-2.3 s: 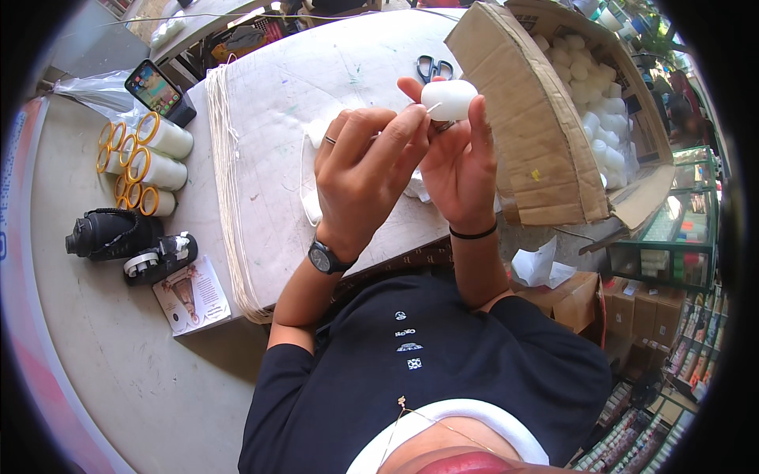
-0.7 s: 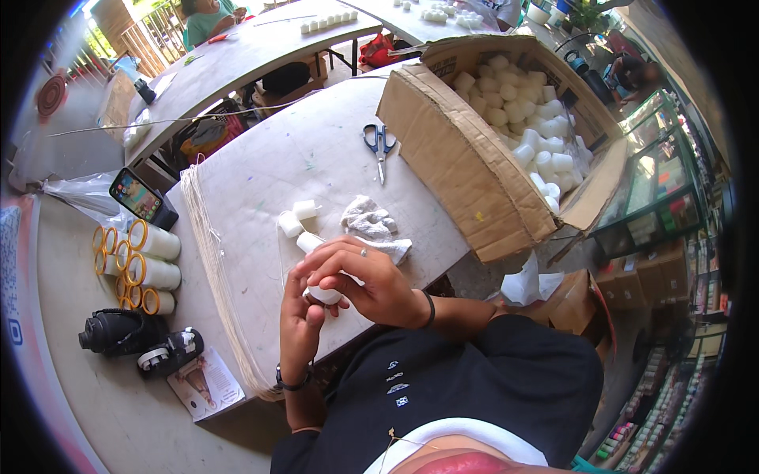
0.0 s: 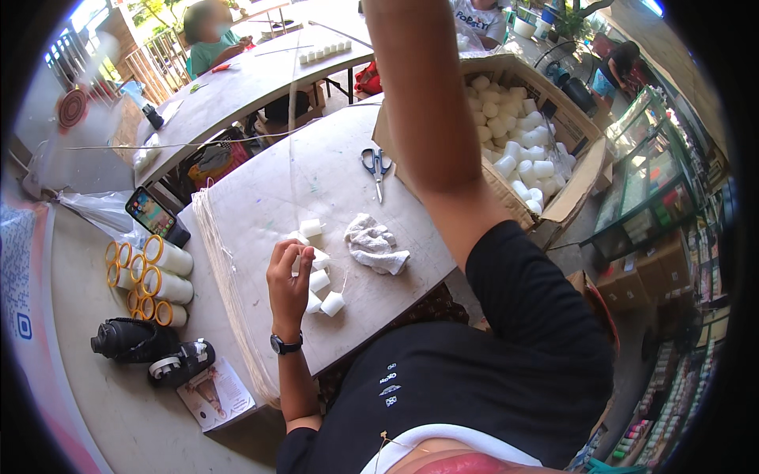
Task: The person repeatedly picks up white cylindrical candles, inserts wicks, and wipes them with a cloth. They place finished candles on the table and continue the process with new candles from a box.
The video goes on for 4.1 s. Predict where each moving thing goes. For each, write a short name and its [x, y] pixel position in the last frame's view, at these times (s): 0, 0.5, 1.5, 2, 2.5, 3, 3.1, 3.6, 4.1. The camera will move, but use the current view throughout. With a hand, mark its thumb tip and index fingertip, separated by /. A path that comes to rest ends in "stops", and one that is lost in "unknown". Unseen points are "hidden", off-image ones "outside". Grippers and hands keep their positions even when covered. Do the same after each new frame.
long white wick string: [293, 178] [294, 211] [311, 290] [306, 287] [306, 287] [304, 288] [304, 289] [307, 276] [291, 283]
left hand: [311, 251]/[307, 255] [295, 275]/[300, 283] [295, 316]/[311, 317] [289, 312]/[303, 311] [293, 313]/[306, 312] [297, 313]/[307, 311] [296, 314]/[307, 312] [297, 313]/[309, 313] [312, 294]/[301, 291]

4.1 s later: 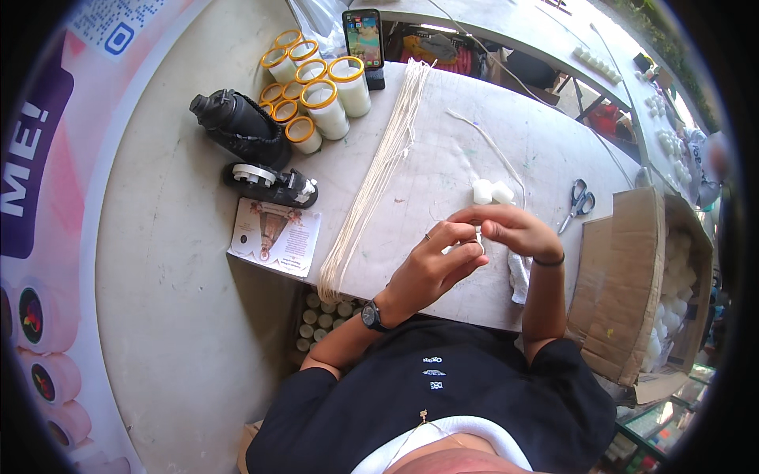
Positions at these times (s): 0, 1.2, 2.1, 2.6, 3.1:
long white wick string: [479, 237] [491, 271] [498, 257] [494, 258] [512, 259]
left hand: [483, 263]/[480, 252] [485, 283]/[483, 275] [477, 262]/[435, 191] [484, 261]/[460, 201] [498, 265]/[484, 202]
right hand: [484, 229]/[451, 224] [482, 272]/[487, 262] [488, 263]/[507, 241] [492, 266]/[497, 254] [505, 261]/[512, 253]

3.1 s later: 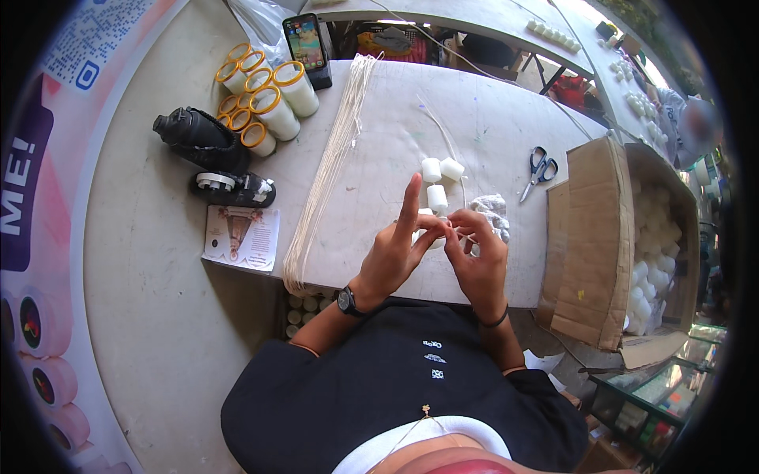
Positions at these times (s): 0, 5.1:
long white wick string: [454, 228] [447, 124]
left hand: [444, 236]/[411, 173] outside/[494, 41]

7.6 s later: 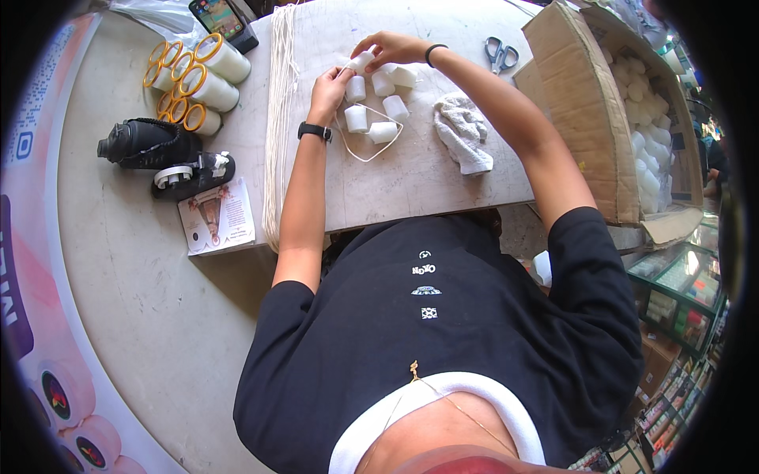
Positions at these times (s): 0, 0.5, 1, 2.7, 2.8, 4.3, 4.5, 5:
white cylindrical candle: hidden hidden hidden hidden hidden hidden [649, 57] [511, 99]
long white wick string: [364, 160] [370, 160] [374, 160] [376, 168] [378, 164] [413, 173] [420, 171] [441, 80]
left hand: [352, 69]/[356, 74] [351, 71]/[351, 76] [351, 74]/[348, 74] [329, 65]/[338, 73] [327, 57]/[336, 65] [360, 61]/[359, 61] [363, 54]/[371, 56] [486, 138]/[480, 74]
right hand: [366, 73]/[351, 59] [367, 72]/[353, 58] [367, 70]/[352, 58] [362, 66]/[343, 52] [358, 58]/[343, 45] [629, 93]/[634, 76] [662, 67]/[649, 50] [543, 109]/[510, 78]

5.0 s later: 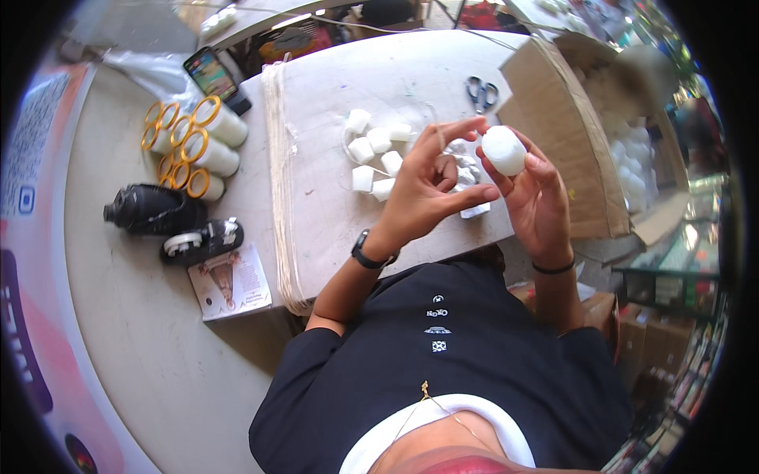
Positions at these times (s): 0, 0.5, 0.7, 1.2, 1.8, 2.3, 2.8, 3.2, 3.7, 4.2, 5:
white cylindrical candle: [504, 149] [428, 140] [440, 152] [467, 159] [450, 151] [442, 145] hidden hidden hidden hidden hidden
long white wick string: [440, 140] [430, 218] [433, 222] [446, 237] [428, 155] [446, 151] [442, 170] [423, 167] [462, 181] [481, 157] [430, 159]
white wiping cloth: [467, 178] [453, 155] [474, 162] [464, 158] [455, 145] [451, 152] [454, 160] [451, 167] [469, 156] [485, 153] [432, 151]
left hand: [486, 189]/[474, 129] [433, 146]/[420, 130] [451, 154]/[434, 144] [474, 160]/[476, 162] [438, 144]/[439, 143] [465, 158]/[438, 143] [438, 150]/[428, 168] [427, 146]/[425, 163] [466, 161]/[454, 171] [482, 156]/[468, 156] [443, 163]/[421, 142]
right hand: [534, 156]/[501, 128] [445, 182]/[442, 163] [489, 155]/[473, 146] [488, 143]/[474, 143] [468, 128]/[466, 144] [458, 125]/[444, 132] [473, 140]/[437, 146] [465, 147]/[449, 157] [486, 128]/[475, 160] [498, 133]/[481, 141] [466, 123]/[446, 148]

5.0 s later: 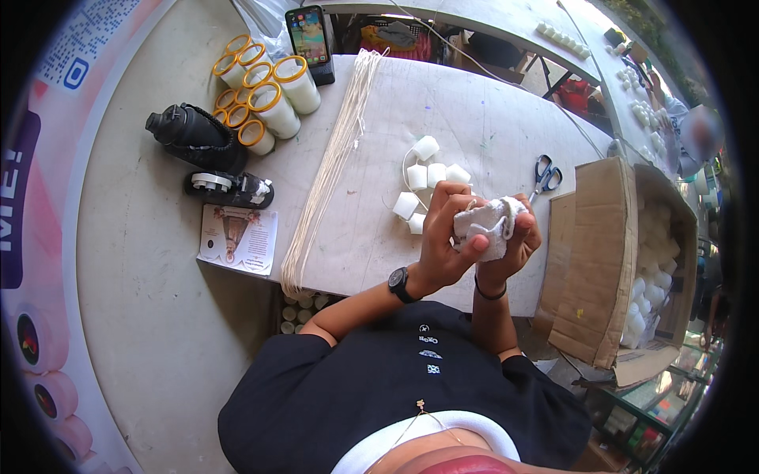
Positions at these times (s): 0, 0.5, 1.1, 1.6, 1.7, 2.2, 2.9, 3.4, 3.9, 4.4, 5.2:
white cylindrical candle: hidden hidden [434, 170] [440, 167] [441, 169] [504, 167] [504, 177] [507, 181] [497, 186] [495, 191] [484, 196]
long white wick string: [480, 228] [461, 207] [457, 228] [448, 254] [450, 255] [430, 264] [486, 188] [486, 188] [444, 248] [463, 196] [447, 261]
white wiping cloth: [489, 228] [483, 216] [495, 195] [467, 241] stops
left hand: [490, 239]/[480, 208] [483, 241]/[475, 198] [409, 163]/[433, 152] [455, 186]/[436, 151] [456, 191]/[438, 154] [435, 178]/[435, 168] [474, 201]/[467, 193] [473, 203]/[468, 193] [474, 199]/[473, 187] [477, 196]/[477, 183] [471, 202]/[471, 181]
right hand: [528, 214]/[497, 222] [514, 177]/[498, 182] [541, 202]/[519, 189] [449, 205]/[464, 159] [436, 205]/[465, 150] [529, 171]/[500, 151] [536, 184]/[499, 157] [536, 189]/[505, 158] [522, 194]/[501, 155] [519, 202]/[508, 170] [512, 200]/[506, 200]

